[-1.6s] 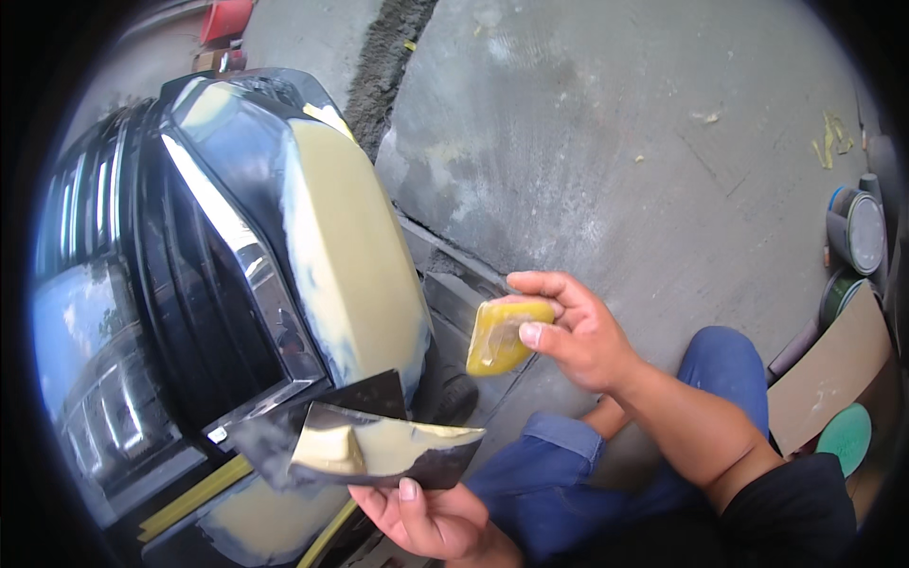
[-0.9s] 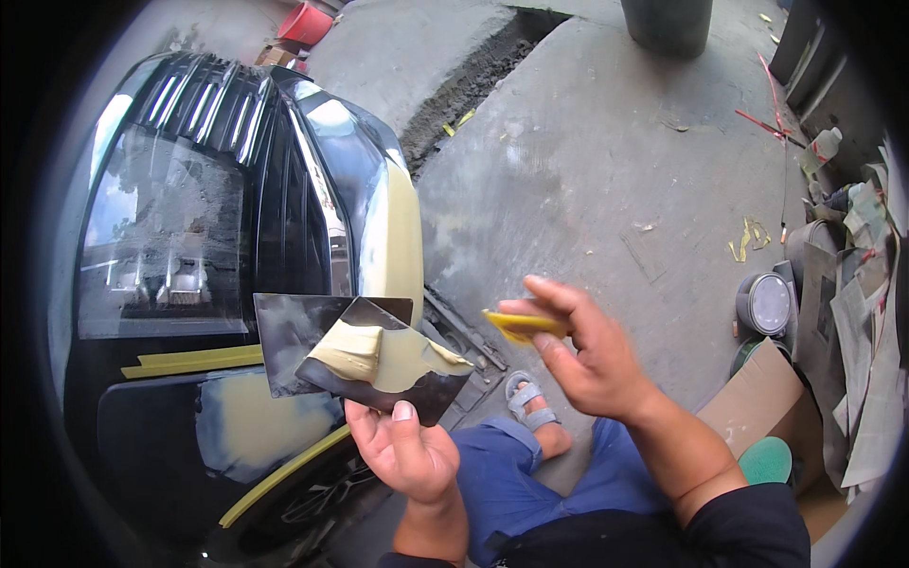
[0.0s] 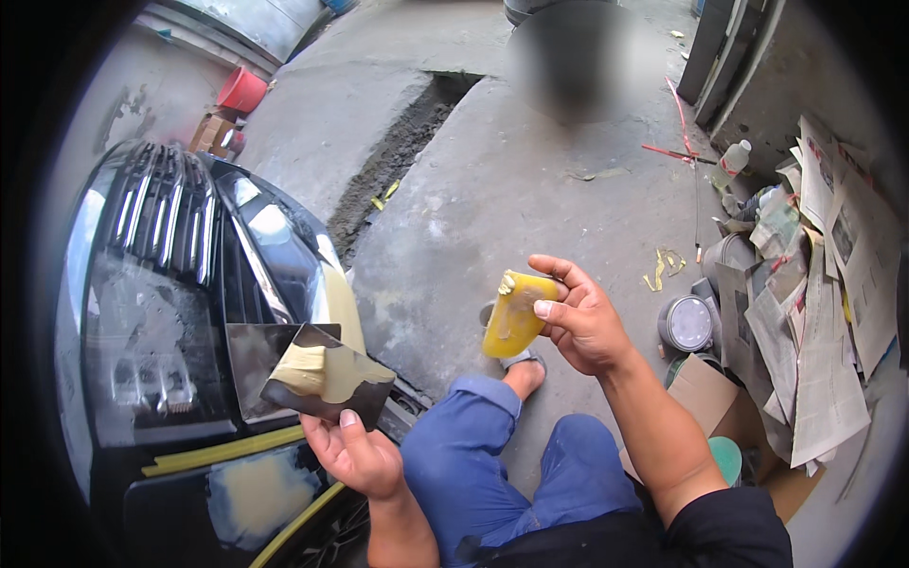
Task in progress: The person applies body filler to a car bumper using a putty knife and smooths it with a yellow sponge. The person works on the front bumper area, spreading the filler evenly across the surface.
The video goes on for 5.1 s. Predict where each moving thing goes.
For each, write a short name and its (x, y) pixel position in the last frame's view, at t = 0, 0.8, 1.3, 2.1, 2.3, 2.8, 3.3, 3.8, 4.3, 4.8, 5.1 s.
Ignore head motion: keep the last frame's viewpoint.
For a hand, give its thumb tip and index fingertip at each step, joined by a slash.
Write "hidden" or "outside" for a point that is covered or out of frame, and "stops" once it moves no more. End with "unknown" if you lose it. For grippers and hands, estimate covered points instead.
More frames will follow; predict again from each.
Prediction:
yellow plastic spreader: (517, 312) (433, 233) (389, 298) (349, 288) (358, 283) (341, 269) (344, 263) (334, 253) (325, 253) stops
metal putty blades with filler: (313, 375) (285, 271) (270, 314) (283, 302) (281, 303) (276, 313) (274, 320) (273, 328) stops
left hand: (348, 416)/(309, 381) (317, 276)/(295, 269) (296, 321)/(261, 318) (301, 307)/(268, 294) (299, 308)/(267, 295) (296, 319)/(259, 307) (298, 327)/(257, 317) (298, 334)/(258, 329) (300, 339)/(257, 336) (302, 340)/(261, 331) (303, 339)/(263, 330)
right hand: (540, 307)/(531, 263) (428, 222)/(433, 209) (388, 291)/(382, 284) (363, 302)/(352, 278) (365, 296)/(354, 271) (353, 279)/(341, 258) (349, 271)/(337, 249) (343, 262)/(328, 239) (338, 261)/(321, 242) (339, 276)/(322, 259) (344, 263)/(329, 249)

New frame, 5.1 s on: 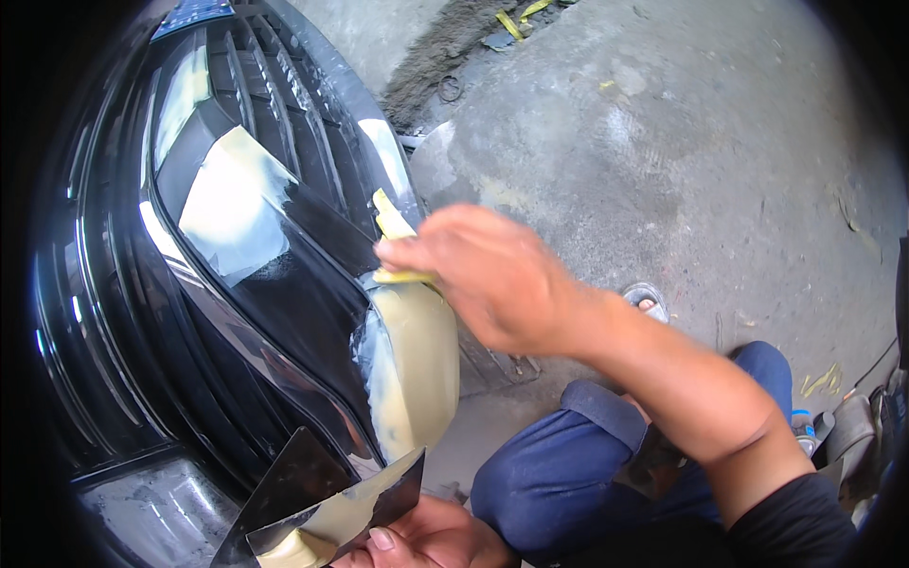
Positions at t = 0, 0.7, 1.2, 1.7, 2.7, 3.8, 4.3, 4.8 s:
yellow plastic spreader: (405, 277) (511, 371) (532, 341) (489, 368) (470, 328) (463, 313) (500, 312) (455, 313)
metal putty blades with filler: (321, 508) (352, 424) (332, 452) (328, 436) (300, 454) stops
left hand: (375, 535)/(303, 518) (396, 484)/(329, 428) (380, 496)/(307, 456) (390, 490)/(319, 458) (349, 492)/(281, 470) (352, 498)/(281, 469) stops
right hand: (445, 280)/(403, 255) (518, 397)/(493, 333) (534, 354)/(522, 298) (511, 421)/(474, 410) (469, 311)/(474, 270) (462, 292)/(467, 245) (493, 292)/(494, 244) (452, 290)/(457, 244)

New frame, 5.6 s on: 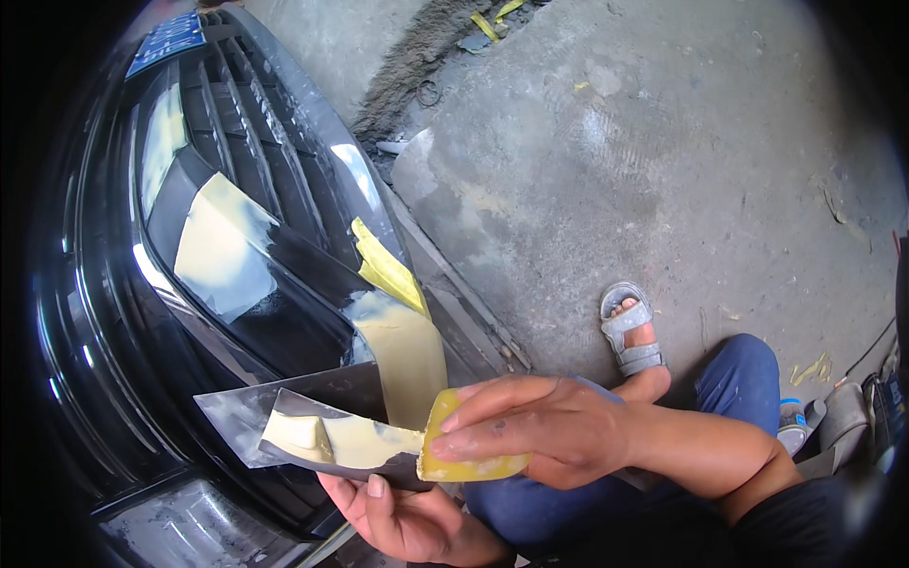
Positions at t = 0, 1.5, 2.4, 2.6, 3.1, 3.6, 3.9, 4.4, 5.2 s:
yellow plastic spreader: (469, 437) (404, 332) (406, 278) (374, 263) (438, 286) (455, 318) (464, 336) (415, 270) (476, 328)
metal putty blades with filler: (327, 430) (310, 504) (297, 472) (298, 464) (297, 456) (299, 458) (296, 463) (302, 481) (309, 454)
left hand: (370, 485)/(313, 437) (355, 529)/(297, 504) (353, 508)/(283, 472) (354, 503)/(284, 465) (350, 497)/(283, 457) (349, 500)/(281, 460) (348, 505)/(279, 467) (354, 517)/(290, 488) (359, 501)/(289, 462)
right hand: (492, 448)/(444, 438) (404, 319)/(405, 249) (433, 284)/(400, 235) (407, 278)/(375, 241) (453, 299)/(437, 271) (449, 326)/(434, 304) (467, 330)/(457, 289) (418, 262)/(420, 212) (483, 335)/(469, 302)

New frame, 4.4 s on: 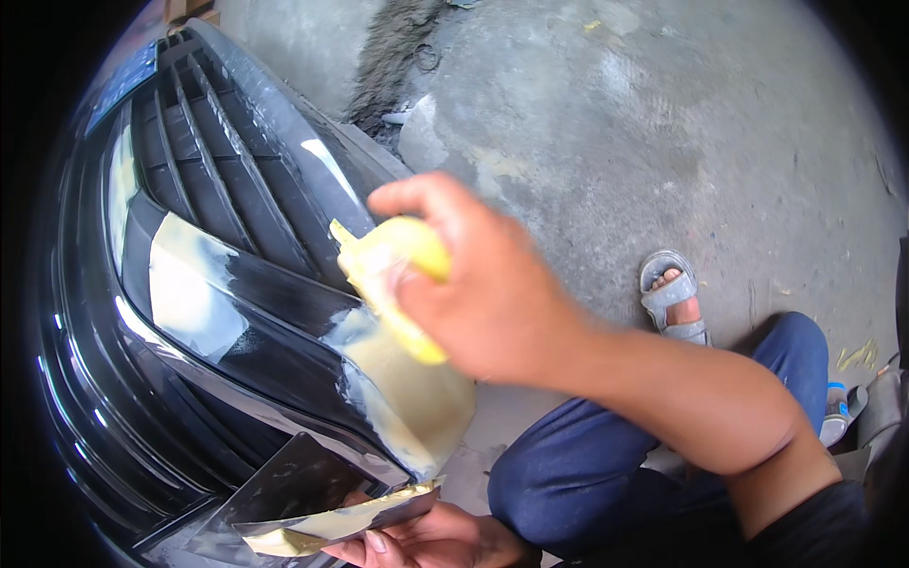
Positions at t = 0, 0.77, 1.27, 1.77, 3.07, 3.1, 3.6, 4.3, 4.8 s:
yellow plastic spreader: (401, 284) (494, 325) (477, 338) (520, 330) (462, 342) (464, 346) (490, 328) (481, 323) (466, 324)
metal putty blades with filler: (315, 510) (314, 491) (321, 484) (331, 488) (340, 480) (341, 479) (346, 473) (338, 464) (340, 471)
left hand: (369, 542)/(305, 517) (368, 533)/(295, 501) (370, 531)/(298, 497) (378, 527)/(314, 498) (380, 515)/(322, 528) (380, 513)/(322, 527) (382, 511)/(326, 519) (359, 505)/(311, 512) (362, 509)/(311, 514)
right hand: (402, 274)/(398, 210) (503, 333)/(483, 296) (483, 341)/(470, 303) (525, 338)/(509, 296) (483, 350)/(460, 323) (485, 350)/(462, 323) (501, 338)/(481, 309) (491, 325)/(468, 302) (480, 324)/(453, 308)

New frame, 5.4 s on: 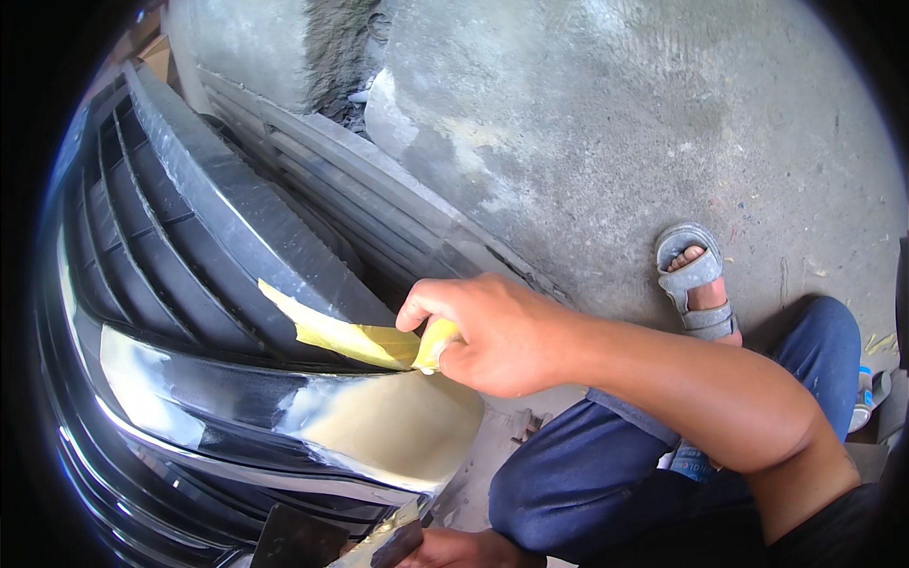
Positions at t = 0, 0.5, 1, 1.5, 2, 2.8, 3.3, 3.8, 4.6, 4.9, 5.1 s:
yellow plastic spreader: (436, 344) (404, 345) (364, 340) (287, 329) (498, 520) (474, 364) (452, 381) (485, 484) (482, 352) (475, 353) (519, 336)
metal putty blades with filler: (345, 541) (343, 544) (343, 554) (346, 563) (334, 534) (334, 542) (339, 545) (346, 520) (340, 559) stops
left hand: (368, 567)/outside outside outside outside (388, 566)/(326, 536) outside/(324, 549) outside/(327, 552) (398, 560)/(329, 524) outside outside/(315, 562) outside/(326, 564)
right hand: (451, 348)/(421, 326) (424, 350)/(393, 327) (390, 347)/(366, 294) (335, 352)/(297, 284) (536, 510)/(473, 519) (470, 357)/(460, 316) (448, 367)/(439, 310) (501, 496)/(450, 434) (484, 346)/(469, 316) (481, 347)/(462, 311) (517, 334)/(501, 293)

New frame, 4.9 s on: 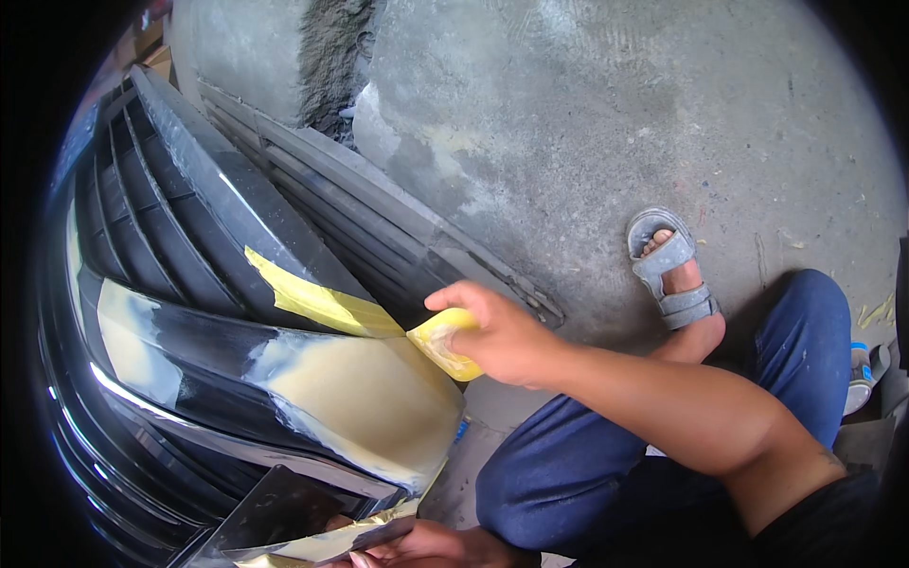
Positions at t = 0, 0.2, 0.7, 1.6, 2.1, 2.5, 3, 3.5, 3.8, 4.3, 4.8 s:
yellow plastic spreader: (447, 342) (488, 322) (631, 298) outside hidden hidden hidden hidden hidden hidden hidden
metal putty blades with filler: (303, 530) (305, 539) outside outside hidden hidden hidden hidden hidden hidden hidden
left hand: (352, 555)/(281, 541) outside/(295, 549) outside outside unknown
right hand: (452, 335)/(434, 303) (485, 318)/(469, 282) (632, 294)/(607, 228) unknown

